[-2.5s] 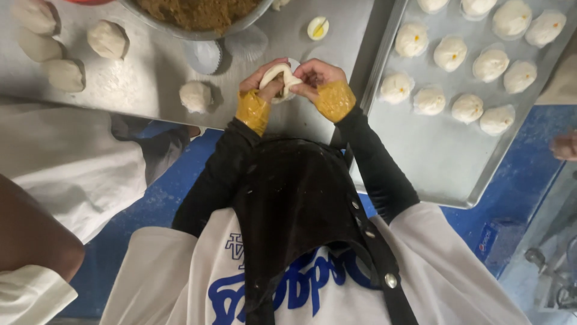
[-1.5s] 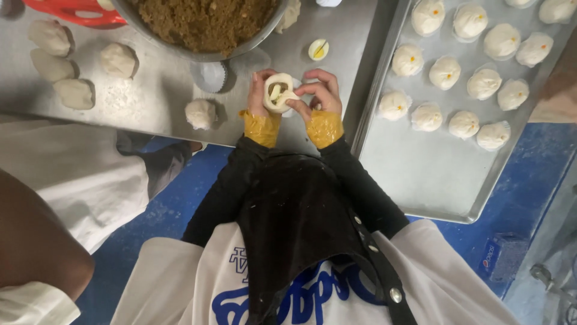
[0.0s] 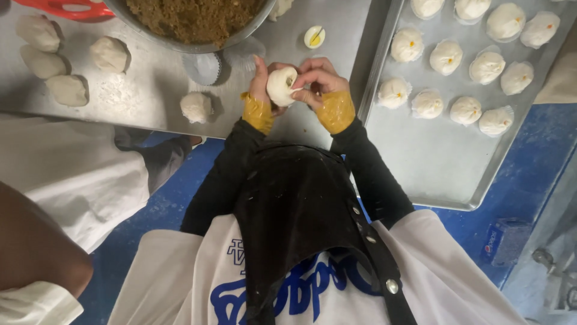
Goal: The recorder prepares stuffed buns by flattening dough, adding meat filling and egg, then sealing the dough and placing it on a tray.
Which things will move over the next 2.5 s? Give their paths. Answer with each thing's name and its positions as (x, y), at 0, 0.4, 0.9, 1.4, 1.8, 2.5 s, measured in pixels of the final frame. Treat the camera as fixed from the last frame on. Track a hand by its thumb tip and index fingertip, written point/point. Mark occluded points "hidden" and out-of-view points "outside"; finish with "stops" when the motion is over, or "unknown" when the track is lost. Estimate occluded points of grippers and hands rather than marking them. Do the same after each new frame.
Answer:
pleated stuffed bun: (283, 86) (285, 85) (287, 90) (280, 94) (290, 122) (279, 77)
left hand: (252, 58)/(292, 69) (258, 40)/(293, 72) (283, 34)/(305, 80) (268, 50)/(301, 79) (283, 111)/(276, 90) (226, 86)/(233, 71)
right hand: (292, 95)/(296, 85) (291, 97)/(293, 87) (291, 102)/(292, 91) (292, 89)/(287, 63) (306, 107)/(289, 104) (276, 87)/(277, 63)

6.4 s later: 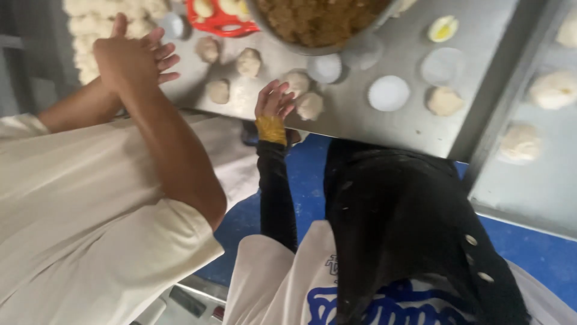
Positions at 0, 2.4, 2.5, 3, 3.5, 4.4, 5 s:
pleated stuffed bun: (309, 106) (309, 106) (309, 106) (309, 106) (309, 104) outside outside
pleated stuffed bun: (296, 83) (289, 100) (289, 93) (293, 92) (291, 102) outside outside
left hand: (273, 89)/(273, 81) (291, 91)/(283, 86) (298, 88)/(287, 82) (314, 96)/(290, 82) (316, 104)/(292, 90) outside (526, 78)/(530, 51)

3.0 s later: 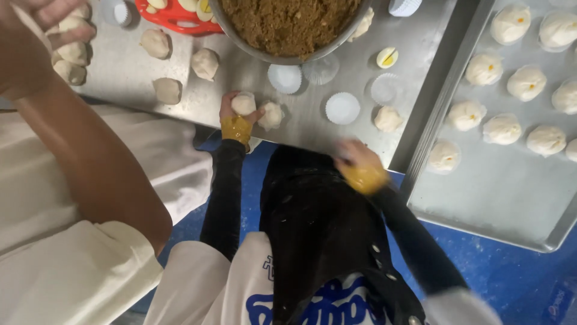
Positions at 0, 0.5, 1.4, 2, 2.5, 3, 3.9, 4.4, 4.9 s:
pleated stuffed bun: (270, 116) (272, 117) (551, 185) (560, 175) stops
pleated stuffed bun: (243, 104) (238, 114) (504, 173) (510, 168) (516, 163) stops
white dough piece: (205, 63) (205, 63) (205, 63) (205, 63) hidden hidden (352, 111) (401, 119) (445, 116)
white dough piece: (167, 90) (167, 90) (167, 90) (167, 90) (167, 90) (173, 90) (186, 89) (229, 92) hidden
left hand: (263, 111)/(240, 93) (263, 119)/(240, 101) (489, 192)/(520, 175) (434, 124)/(438, 104) (277, 100)/(267, 91) (242, 5)/(240, 14) (197, 44)/(196, 41) (159, 41)/(161, 32) unknown
right hand: (336, 162)/(335, 146) (273, 134)/(263, 120) (527, 185)/(555, 177) (520, 124)/(563, 107) (395, 107)/(401, 85) (378, 115)/(378, 94) (346, 109)/(345, 96) (405, 117)/(411, 100) (464, 115)/(480, 104)

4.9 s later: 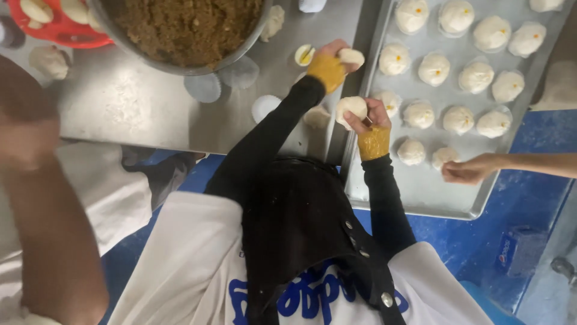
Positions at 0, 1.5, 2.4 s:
white dough piece: (351, 111) (292, 110) (291, 102)
right hand: (346, 115)/(359, 104) (307, 53)/(313, 43) (317, 50)/(311, 39)

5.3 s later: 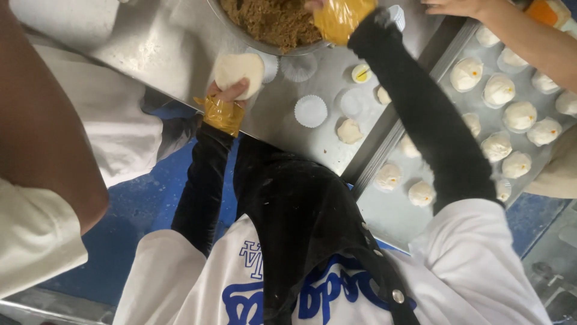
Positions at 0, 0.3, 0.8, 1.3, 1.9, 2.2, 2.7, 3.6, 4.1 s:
white dough piece: (238, 74) (239, 70) (241, 77) (238, 66) (251, 51) (287, 21) (285, 39) (327, 99) (344, 118)
metal spoon: hidden (300, 5) hidden hidden (316, 11) (310, 18) (333, 23) (306, 50) (306, 50)
left hand: (244, 81)/(241, 65) (243, 75)/(237, 58) (246, 82)/(240, 63) (239, 70)/(237, 56) (229, 42)/(245, 35) (258, 8)/outside (265, 34)/(278, 23) (317, 92)/(328, 82) (348, 129)/(346, 104)

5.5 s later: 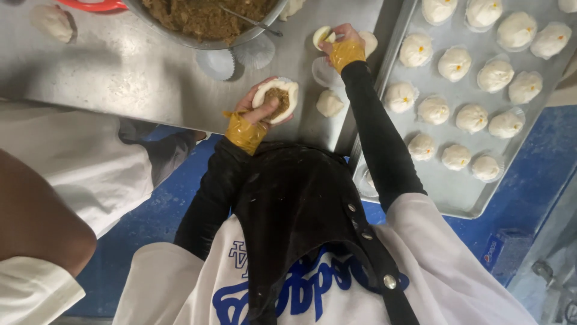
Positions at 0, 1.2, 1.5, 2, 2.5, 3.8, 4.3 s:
white dough piece: (275, 100) (291, 92) (290, 91) (289, 88) (292, 85) (298, 94) (295, 100)
boiled egg wedge: (329, 39) (296, 84) (293, 88) hidden hidden hidden hidden
left hand: (274, 101)/(276, 80) (289, 84)/(299, 70) (292, 87)/(297, 71) (285, 82)/(295, 64) (286, 76)/(296, 60) (302, 95)/(304, 69) (300, 103)/(308, 80)
right hand: (321, 42)/(333, 32) (307, 87)/(300, 77) (304, 83)/(298, 74) (303, 87)/(302, 80) (297, 89)/(294, 68) (313, 91)/(317, 79) (304, 99)/(303, 83)

